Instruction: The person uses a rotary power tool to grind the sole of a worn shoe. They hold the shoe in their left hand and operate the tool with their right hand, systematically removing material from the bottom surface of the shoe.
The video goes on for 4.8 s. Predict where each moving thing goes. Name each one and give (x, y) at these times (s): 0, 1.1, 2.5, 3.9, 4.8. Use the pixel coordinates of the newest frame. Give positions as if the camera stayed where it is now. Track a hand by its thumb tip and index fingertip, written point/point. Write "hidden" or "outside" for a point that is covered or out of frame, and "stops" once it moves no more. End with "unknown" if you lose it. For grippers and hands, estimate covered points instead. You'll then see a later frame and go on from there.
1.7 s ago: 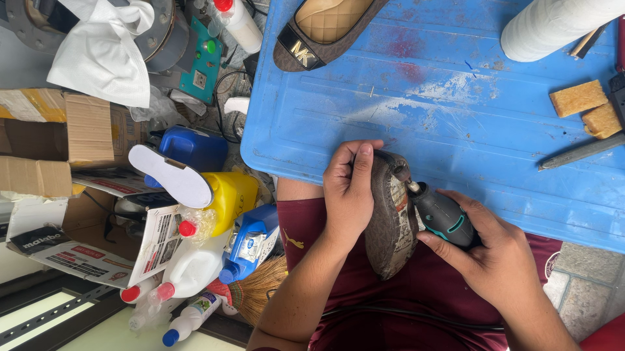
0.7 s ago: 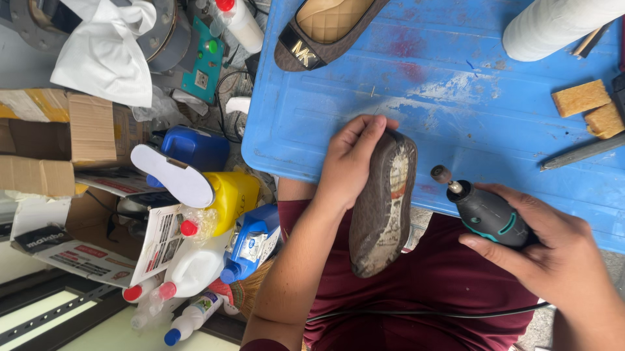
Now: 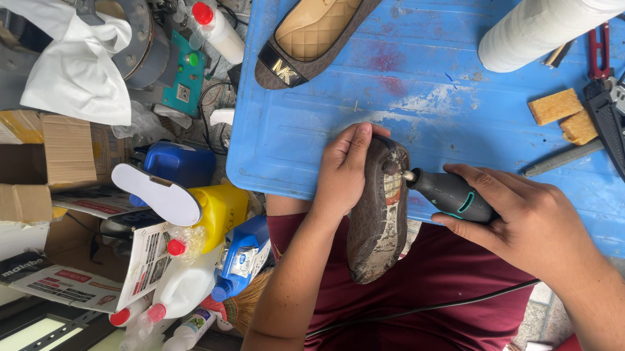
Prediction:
left hand: (366, 126)/(388, 136) (370, 124)/(391, 136) (379, 126)/(394, 137) (398, 117)/(405, 135) (396, 117)/(404, 135)

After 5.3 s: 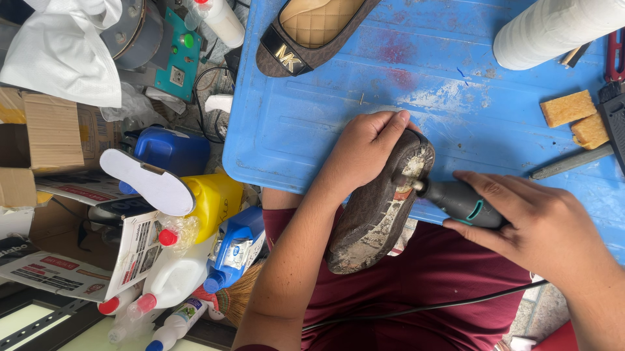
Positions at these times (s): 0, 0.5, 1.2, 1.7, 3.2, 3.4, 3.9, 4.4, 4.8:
black and teal rotary tool: (463, 202) (469, 194) (468, 194) (460, 204) (470, 193) (465, 200) (468, 194) stops
right hand: (455, 223)/(471, 173) (457, 217)/(477, 168) (458, 216)/(477, 168) (456, 225)/(466, 174) (461, 216)/(480, 170) (458, 222)/(474, 174) (458, 216)/(478, 170) (460, 217)/(479, 172) (461, 211)/(484, 168)

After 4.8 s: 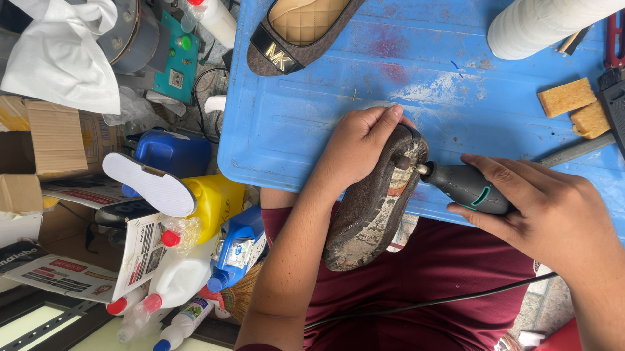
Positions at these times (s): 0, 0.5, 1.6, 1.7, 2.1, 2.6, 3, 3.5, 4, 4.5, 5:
black and teal rotary tool: (468, 187) (464, 192) (455, 201) (452, 205) (460, 199) (455, 208) (459, 206) (456, 209) (463, 200) stops
right hand: (457, 206)/(480, 162) (458, 213)/(473, 166) (453, 223)/(458, 171) (450, 225)/(456, 175) (455, 224)/(462, 172) (457, 227)/(461, 179) (458, 227)/(461, 178) (455, 228)/(457, 179) (459, 223)/(467, 172) stops

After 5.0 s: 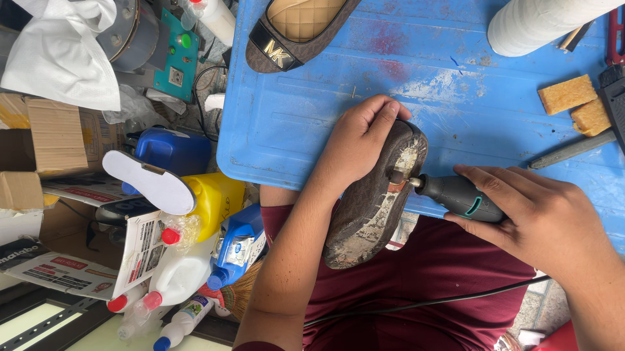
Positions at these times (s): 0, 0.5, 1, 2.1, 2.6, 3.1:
brown flat shoe with worn sole: (375, 196) (377, 190) (387, 179) (379, 176) stops
black and teal rotary tool: (462, 196) (468, 204) (489, 195) (464, 186) (460, 187) (459, 189)
left hand: (395, 106)/(406, 116) (393, 97)/(408, 107) (403, 128)/(409, 93) (394, 117)/(399, 107) stops
right hand: (458, 219)/(468, 168) (460, 227)/(469, 176) (472, 224)/(491, 169) (449, 210)/(470, 159) (447, 210)/(468, 161) (447, 216)/(468, 167)

